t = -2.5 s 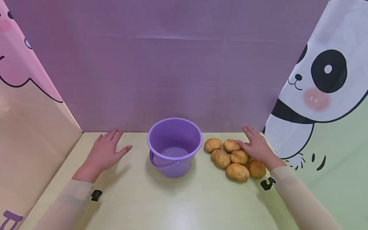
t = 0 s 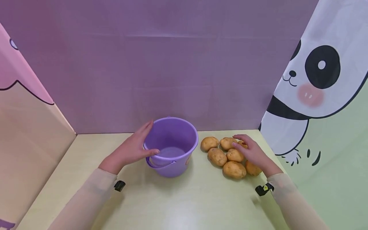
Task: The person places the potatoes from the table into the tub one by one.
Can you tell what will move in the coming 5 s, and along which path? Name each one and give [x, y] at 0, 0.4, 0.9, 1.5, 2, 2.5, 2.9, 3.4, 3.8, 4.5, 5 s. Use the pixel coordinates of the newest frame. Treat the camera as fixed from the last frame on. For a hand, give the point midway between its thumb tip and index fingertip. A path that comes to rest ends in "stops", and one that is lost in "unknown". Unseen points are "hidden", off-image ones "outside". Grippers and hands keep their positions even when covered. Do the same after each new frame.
brown potato: [253, 168] [253, 168] [253, 168] [253, 168] [254, 165] [255, 165] [256, 164] [254, 158] [248, 150] [226, 137] [212, 129]
right hand: [226, 140] [228, 141] [238, 151] [243, 159] [242, 163] [243, 162] [244, 162] [243, 156] [235, 149] [215, 137] [201, 130]

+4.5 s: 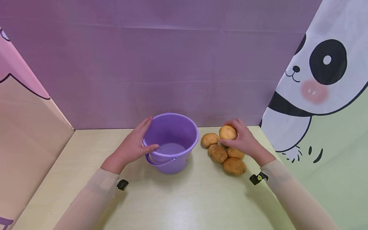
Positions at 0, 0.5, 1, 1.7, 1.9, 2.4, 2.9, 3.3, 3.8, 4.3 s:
brown potato: [228, 134] [213, 126] [197, 122] [183, 123] [180, 124] [177, 126] [178, 148] stops
right hand: [216, 134] [201, 127] [186, 123] [172, 125] [170, 126] [166, 127] [167, 128] [173, 124] [194, 129] [210, 145]

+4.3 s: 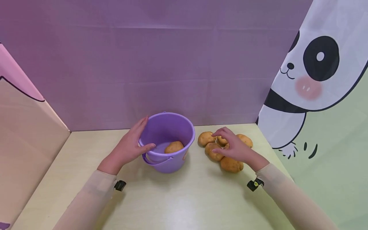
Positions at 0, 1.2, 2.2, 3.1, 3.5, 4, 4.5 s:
brown potato: [232, 165] [232, 165] [230, 164] [229, 163] [228, 159] [225, 151] [220, 143]
right hand: [206, 143] [219, 160] [218, 163] [218, 163] [217, 158] [213, 150] [208, 143]

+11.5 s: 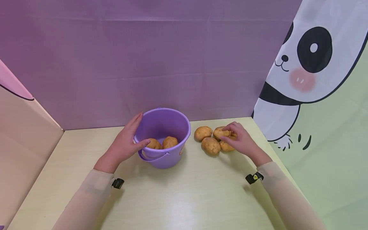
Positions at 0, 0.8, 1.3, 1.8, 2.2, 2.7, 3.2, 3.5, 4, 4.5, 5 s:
brown potato: [227, 146] [227, 146] [228, 144] [228, 145] [228, 144] [227, 144] [228, 143] [228, 142] [225, 139] [222, 137] [217, 134]
right hand: [216, 135] [219, 141] [219, 144] [219, 145] [218, 144] [218, 144] [219, 142] [219, 141] [216, 138] [211, 136] [207, 133]

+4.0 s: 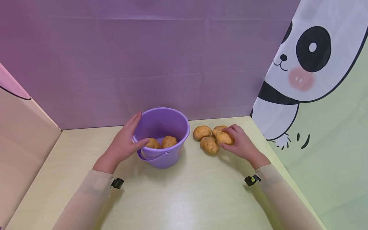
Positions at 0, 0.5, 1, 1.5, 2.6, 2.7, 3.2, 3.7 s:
brown potato: [225, 139] [221, 136] [217, 133] [213, 129] [193, 115] [190, 115] [180, 114] [170, 114]
right hand: [215, 138] [210, 136] [206, 133] [202, 129] [182, 118] [179, 117] [169, 116] [160, 116]

